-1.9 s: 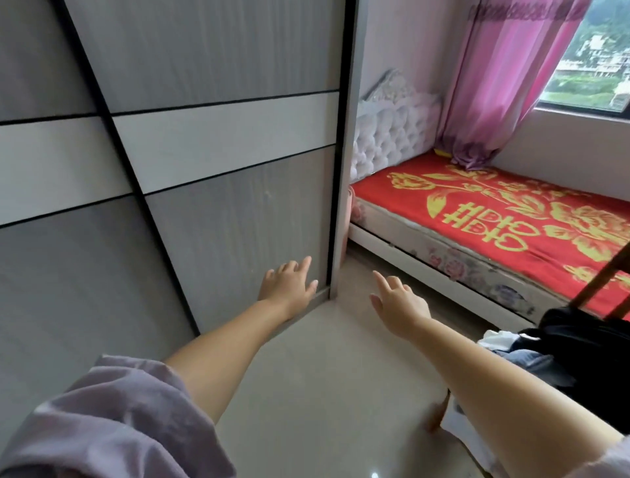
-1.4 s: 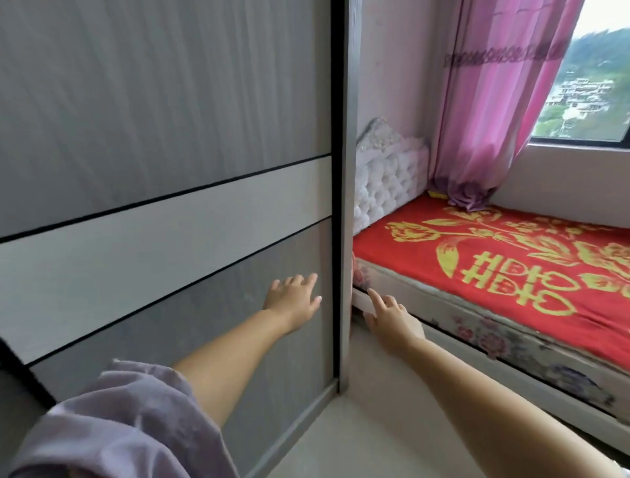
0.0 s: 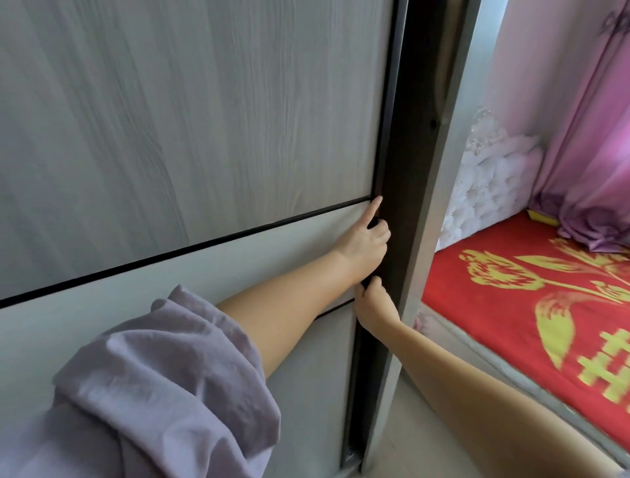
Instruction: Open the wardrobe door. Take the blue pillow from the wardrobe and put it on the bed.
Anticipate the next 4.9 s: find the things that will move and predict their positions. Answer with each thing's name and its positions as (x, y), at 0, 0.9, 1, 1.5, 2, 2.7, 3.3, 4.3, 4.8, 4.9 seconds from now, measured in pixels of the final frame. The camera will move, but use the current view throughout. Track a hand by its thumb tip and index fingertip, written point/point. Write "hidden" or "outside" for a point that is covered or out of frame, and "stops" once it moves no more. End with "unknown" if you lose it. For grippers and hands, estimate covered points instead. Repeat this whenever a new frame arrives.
gray sliding wardrobe door with white stripe: (187, 232) outside outside hidden hidden hidden hidden hidden hidden hidden
blue pillow: hidden (254, 405) (254, 405) (254, 405) (254, 405) (254, 405) (254, 405) (256, 451) (268, 451) (276, 445)
left hand: (359, 252)/(363, 243) (1, 406)/(7, 409) outside outside outside (229, 403)/(222, 379) (221, 382)/(216, 369) (214, 414)/(205, 404) (222, 419)/(215, 415) (229, 412)/(221, 405)
right hand: (360, 282)/(365, 289) (105, 416)/(105, 368) (58, 438)/(63, 403) outside outside/(8, 461) (276, 380)/(278, 354) (256, 363)/(261, 350) (263, 400)/(267, 387) (284, 413)/(289, 402) (291, 412)/(297, 398)

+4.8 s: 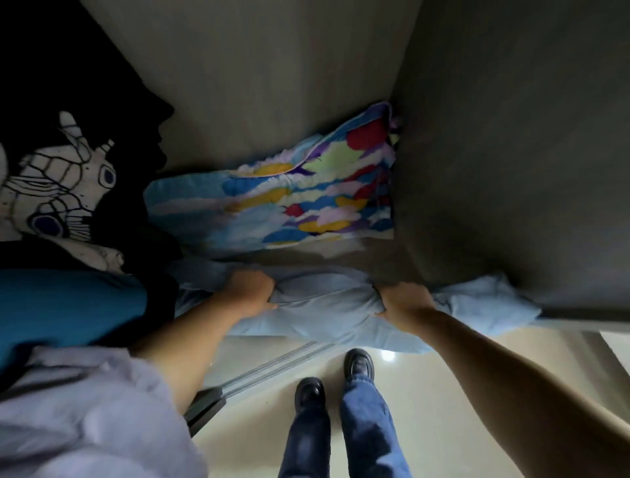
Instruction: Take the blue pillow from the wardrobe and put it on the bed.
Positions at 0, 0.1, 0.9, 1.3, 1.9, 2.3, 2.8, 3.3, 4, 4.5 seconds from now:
blue pillow: (330, 307) (342, 311) outside outside outside outside outside outside outside outside
left hand: (277, 300)/(265, 287) (289, 303)/(275, 286) outside outside unknown
right hand: (369, 306)/(373, 285) (387, 320)/(394, 294) outside unknown

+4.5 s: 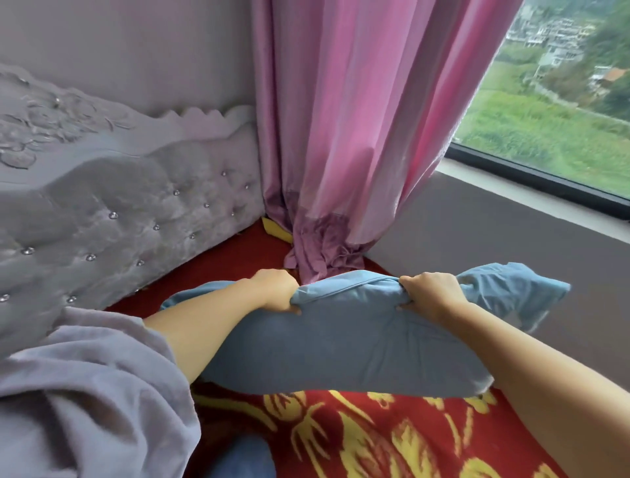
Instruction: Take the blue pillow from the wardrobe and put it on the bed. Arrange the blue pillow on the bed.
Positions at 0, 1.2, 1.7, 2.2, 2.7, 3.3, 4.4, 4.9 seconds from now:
blue pillow: (354, 337) (258, 245) (261, 253) (275, 252) (268, 255) stops
left hand: (300, 314)/(285, 301) (221, 224)/(209, 222) (207, 275)/(181, 282) (213, 283)/(190, 302) (217, 213)/(199, 205) (191, 149)/(175, 134) (282, 152)/(278, 132) (296, 155)/(288, 136)
right hand: (392, 303)/(408, 288) (268, 199)/(264, 194) (264, 236)/(259, 227) (277, 233)/(271, 225) (262, 195)/(256, 187) (248, 126)/(241, 116) (320, 159)/(319, 144) (340, 156)/(334, 143)

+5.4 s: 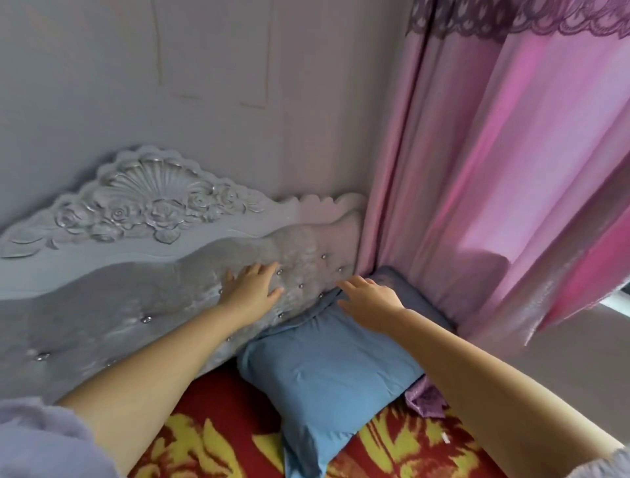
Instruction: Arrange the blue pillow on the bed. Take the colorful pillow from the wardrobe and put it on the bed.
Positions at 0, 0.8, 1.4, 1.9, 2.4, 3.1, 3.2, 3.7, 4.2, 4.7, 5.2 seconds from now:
left hand: (281, 284)/(275, 258) (427, 358)/(420, 324) (384, 429)/(371, 384) (271, 459)/(273, 423) outside outside outside unknown
right hand: (340, 298)/(339, 283) (496, 382)/(493, 347) (467, 453)/(457, 406) outside/(331, 456) outside outside outside unknown

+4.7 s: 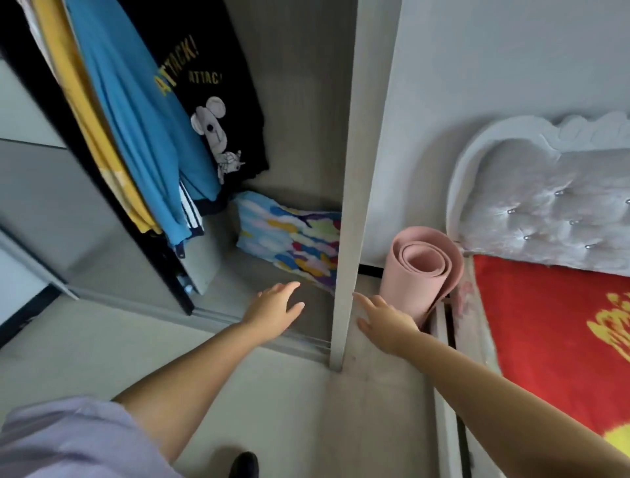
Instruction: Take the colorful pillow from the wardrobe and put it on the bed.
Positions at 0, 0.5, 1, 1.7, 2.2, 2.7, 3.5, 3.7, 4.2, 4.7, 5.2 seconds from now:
colorful feather-print pillow: (293, 241) (293, 241) (293, 241) (298, 239) (282, 242) (268, 251) (333, 412) (376, 464) (558, 467) outside outside
left hand: (302, 302)/(298, 282) (217, 239)/(219, 224) (268, 234)/(272, 224) (281, 226)/(286, 209) (261, 229)/(265, 228) (252, 228)/(258, 227) (329, 347)/(337, 345) (379, 393)/(389, 385) (555, 406)/(559, 391) outside outside
right hand: (355, 315)/(353, 288) (260, 256)/(263, 237) (291, 238)/(294, 229) (316, 234)/(325, 221) (297, 242)/(300, 242) (282, 255)/(290, 256) (375, 460)/(389, 468) outside outside outside outside

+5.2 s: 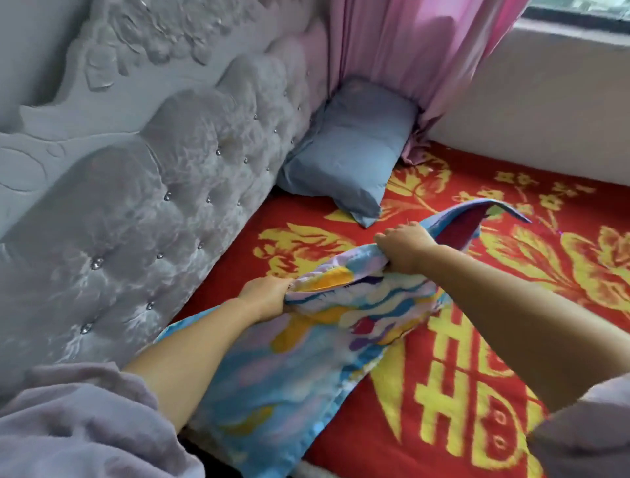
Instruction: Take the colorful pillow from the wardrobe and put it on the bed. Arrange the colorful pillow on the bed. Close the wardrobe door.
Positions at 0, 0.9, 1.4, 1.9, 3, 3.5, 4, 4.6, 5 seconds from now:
colorful feather-print pillow: (320, 330) (289, 298) (283, 266) (278, 267) (293, 287) (293, 287) (293, 287) hidden hidden
left hand: (295, 302)/(293, 291) (264, 272)/(251, 263) (238, 256)/(229, 246) (225, 265)/(216, 253) (308, 257)/(297, 226) outside unknown
right hand: (380, 260)/(379, 239) (347, 312)/(353, 312) (327, 282)/(344, 270) (306, 311)/(337, 301) (384, 254)/(383, 214) (307, 455)/(284, 389) unknown

